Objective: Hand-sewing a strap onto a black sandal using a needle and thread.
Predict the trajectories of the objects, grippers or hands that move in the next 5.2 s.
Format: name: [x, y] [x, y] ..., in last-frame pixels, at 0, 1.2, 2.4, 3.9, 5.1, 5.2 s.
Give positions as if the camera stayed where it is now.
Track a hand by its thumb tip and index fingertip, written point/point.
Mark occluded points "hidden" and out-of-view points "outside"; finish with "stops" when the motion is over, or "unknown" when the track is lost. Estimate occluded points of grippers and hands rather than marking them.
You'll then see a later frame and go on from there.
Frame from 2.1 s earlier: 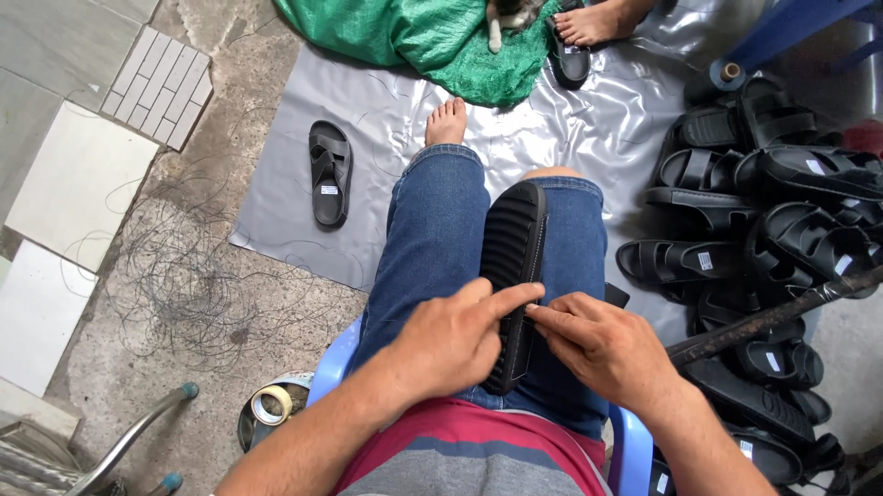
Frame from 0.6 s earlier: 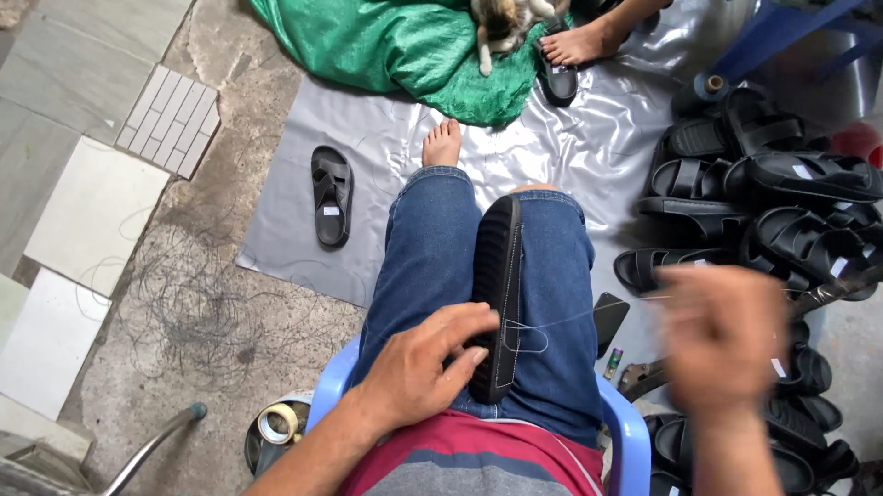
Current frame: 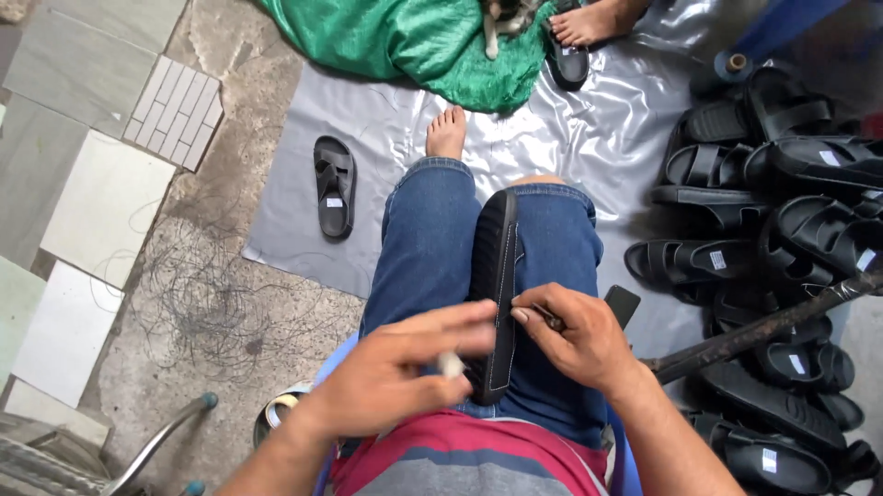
black sandal with stitched ribbed sole: [494, 296] [470, 303] [447, 328] [486, 318] stops
sewing awl needle: [548, 318] hidden hidden [500, 340] stops
thin sewing thread: [508, 311] [551, 318] [551, 318] hidden hidden hidden
left hand: [456, 389]/[476, 360] [464, 288]/[464, 311] [461, 140]/[459, 112] [482, 374]/[482, 306] [490, 370]/[485, 300] [488, 370]/[483, 300]
right hand: [520, 313]/[519, 304] [606, 295]/[651, 300] [587, 259]/[589, 231] [546, 357]/[503, 333] [533, 349]/[508, 338] [532, 350]/[509, 339]

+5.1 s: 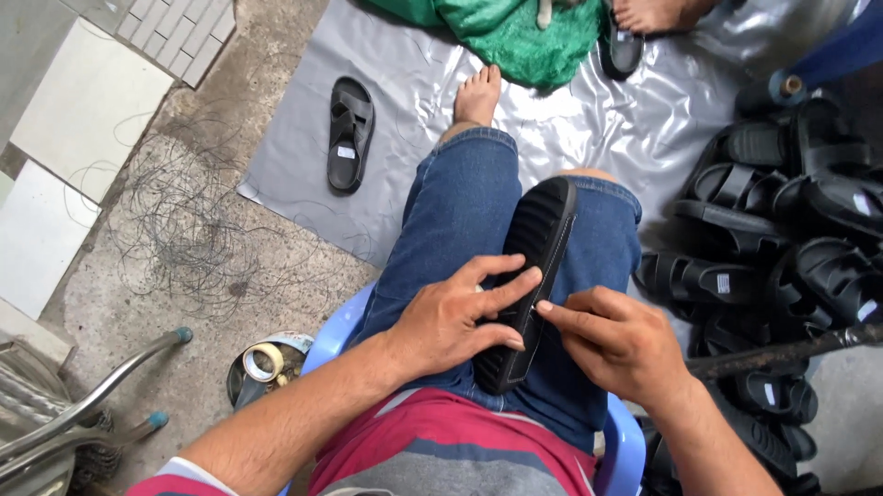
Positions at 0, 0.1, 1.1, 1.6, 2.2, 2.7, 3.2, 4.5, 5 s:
sewing awl needle: [534, 309] [532, 308] [523, 306] [531, 303] [588, 314] [553, 317] hidden [589, 340] [539, 305]
thin sewing thread: hidden hidden [498, 325] [522, 302] [569, 318] [538, 322] [544, 333] [511, 310] [510, 306]
left hand: [523, 343]/[537, 269] [521, 343]/[534, 269] [469, 343]/[473, 344] [508, 324]/[526, 296] [553, 335]/[560, 305] [526, 346]/[527, 339] [521, 348]/[524, 341] [482, 316]/[505, 285] [492, 306]/[513, 251]
right hand: [565, 329]/[543, 314] [563, 330]/[544, 315] [555, 330]/[542, 306] [550, 327]/[542, 303] [617, 362]/[594, 300] [555, 335]/[559, 329] [820, 326]/[822, 319] [559, 330]/[554, 305] [582, 333]/[548, 305]

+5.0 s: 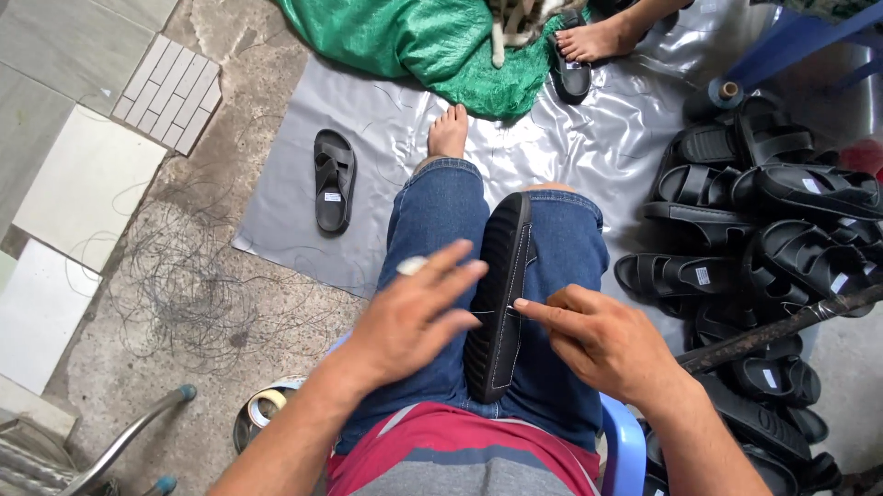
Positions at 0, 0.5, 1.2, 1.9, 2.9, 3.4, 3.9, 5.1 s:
sewing awl needle: [513, 309] [513, 308] [518, 311] [505, 308] [551, 307] [582, 342] [522, 325] [558, 311]
thin sewing thread: [484, 311] [483, 312] [479, 315] [476, 319] [536, 314] [548, 319] [512, 332] [529, 301]
left hand: [468, 313]/[478, 260] [502, 331]/[508, 257] [511, 335]/[514, 263] [449, 329]/[452, 323] [481, 318]/[524, 285] [524, 320]/[530, 311] [505, 346]/[505, 340] [463, 407]/[479, 406]
right hand: [555, 329]/[521, 307] [556, 328]/[517, 306] [543, 325]/[528, 311] [534, 328]/[522, 310] [595, 346]/[557, 299] [568, 361]/[562, 286] [526, 339]/[543, 342] [531, 300]/[530, 291]

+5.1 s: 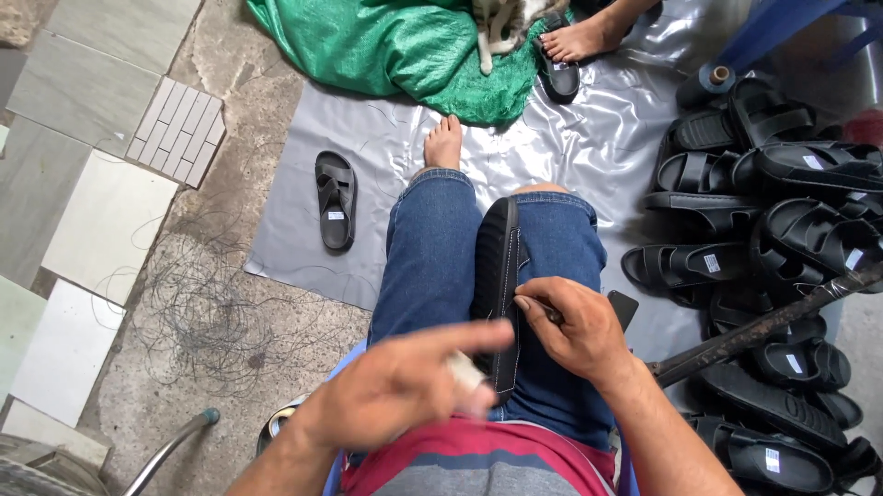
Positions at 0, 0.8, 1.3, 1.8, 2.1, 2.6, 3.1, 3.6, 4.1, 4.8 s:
sewing awl needle: [549, 311] [524, 309] [509, 308] [510, 306] [509, 303] [506, 299] [502, 304] [508, 302] [568, 301] [530, 319]
thin sewing thread: [512, 303] [456, 314] [393, 298] [393, 298] [410, 304] [439, 315] [470, 326] [493, 305] [542, 311] [509, 315]
left hand: [449, 410]/[466, 408] [376, 298]/[394, 318] [492, 332]/[498, 264] [498, 330]/[500, 260] [507, 328]/[509, 261] [512, 330]/[513, 259] [457, 344]/[459, 343] [492, 320]/[506, 295] [524, 330]/[525, 281] [501, 337]/[502, 331]
right hand: [522, 302]/[520, 293] [548, 323]/[538, 291] [546, 320]/[518, 306] [550, 319]/[515, 304] [550, 320]/[520, 303] [535, 313]/[526, 302] [533, 321]/[517, 303] [532, 324]/[518, 301] [606, 337]/[566, 292] [524, 324]/[526, 313]

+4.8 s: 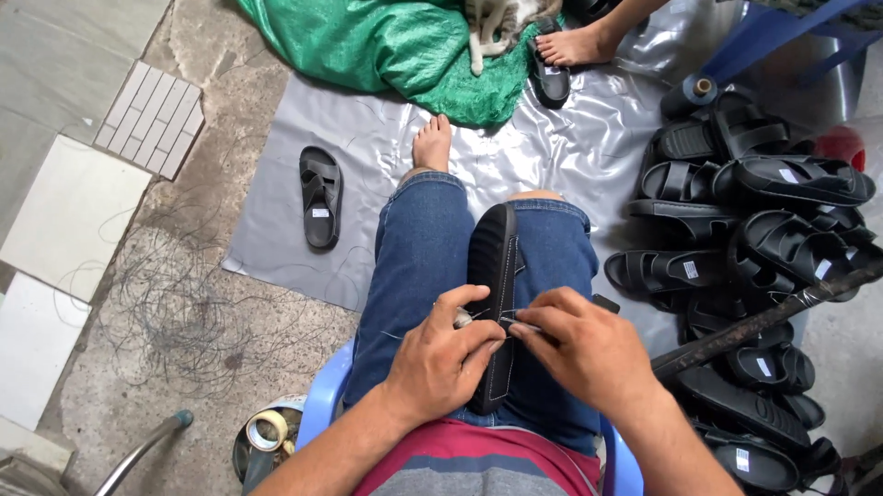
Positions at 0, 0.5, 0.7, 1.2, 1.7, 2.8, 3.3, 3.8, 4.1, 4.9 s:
sewing awl needle: [524, 325] [528, 319] [530, 316] [535, 309] [547, 321] [505, 306] [510, 304] [511, 300] [492, 301] [498, 301]
thin sewing thread: [506, 322] [511, 331] [519, 327] [507, 306] [508, 303] [396, 281] [396, 281] hidden hidden [488, 300]
left hand: [496, 344]/[497, 337] [483, 350]/[489, 340] [464, 330]/[467, 291] [470, 430]/[489, 443] [476, 329]/[486, 301] [495, 328]/[499, 257] [503, 327]/[508, 257] [505, 328]/[508, 258] [496, 328]/[496, 258] [481, 313]/[489, 287]
right hand: [518, 331]/[520, 319] [733, 257]/[723, 264] [558, 320]/[562, 292] [512, 308]/[513, 297] [514, 304]/[514, 298] [545, 319]/[510, 304] [548, 325]/[513, 301] [537, 314]/[522, 302] [518, 312]/[514, 303] [524, 325]/[513, 302]

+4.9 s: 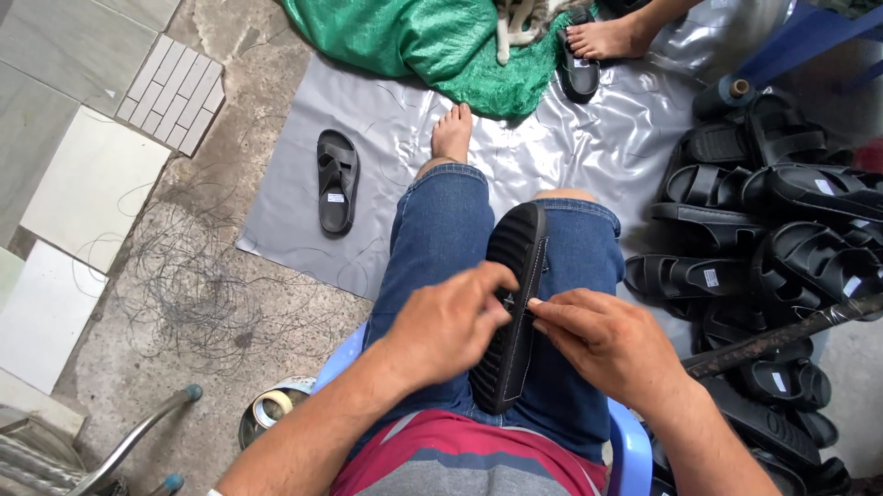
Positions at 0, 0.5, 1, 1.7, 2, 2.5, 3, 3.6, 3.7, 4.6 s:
sewing awl needle: [516, 303] [579, 302] [584, 319] [566, 308] [559, 303] [570, 311] [548, 307] [522, 303] [521, 302] [529, 298]
thin sewing thread: [506, 302] [551, 316] [531, 317] [536, 329] [496, 320] [521, 293] [444, 305] hidden hidden hidden
left hand: [499, 314]/[508, 288] [531, 336]/[535, 284] [512, 324]/[516, 319] [490, 338]/[492, 282] [474, 353]/[483, 361] [493, 337]/[504, 292] [371, 257]/[369, 273] [508, 321]/[516, 255] [509, 320]/[516, 254] [522, 319]/[529, 254]
right hand: [541, 329]/[532, 305] [620, 341]/[580, 292] [545, 314]/[544, 324] [574, 319]/[576, 283] [537, 301]/[535, 289] [540, 298]/[534, 287] [573, 321]/[548, 289] [566, 320]/[528, 299] [566, 320]/[528, 298] [551, 314]/[539, 301]

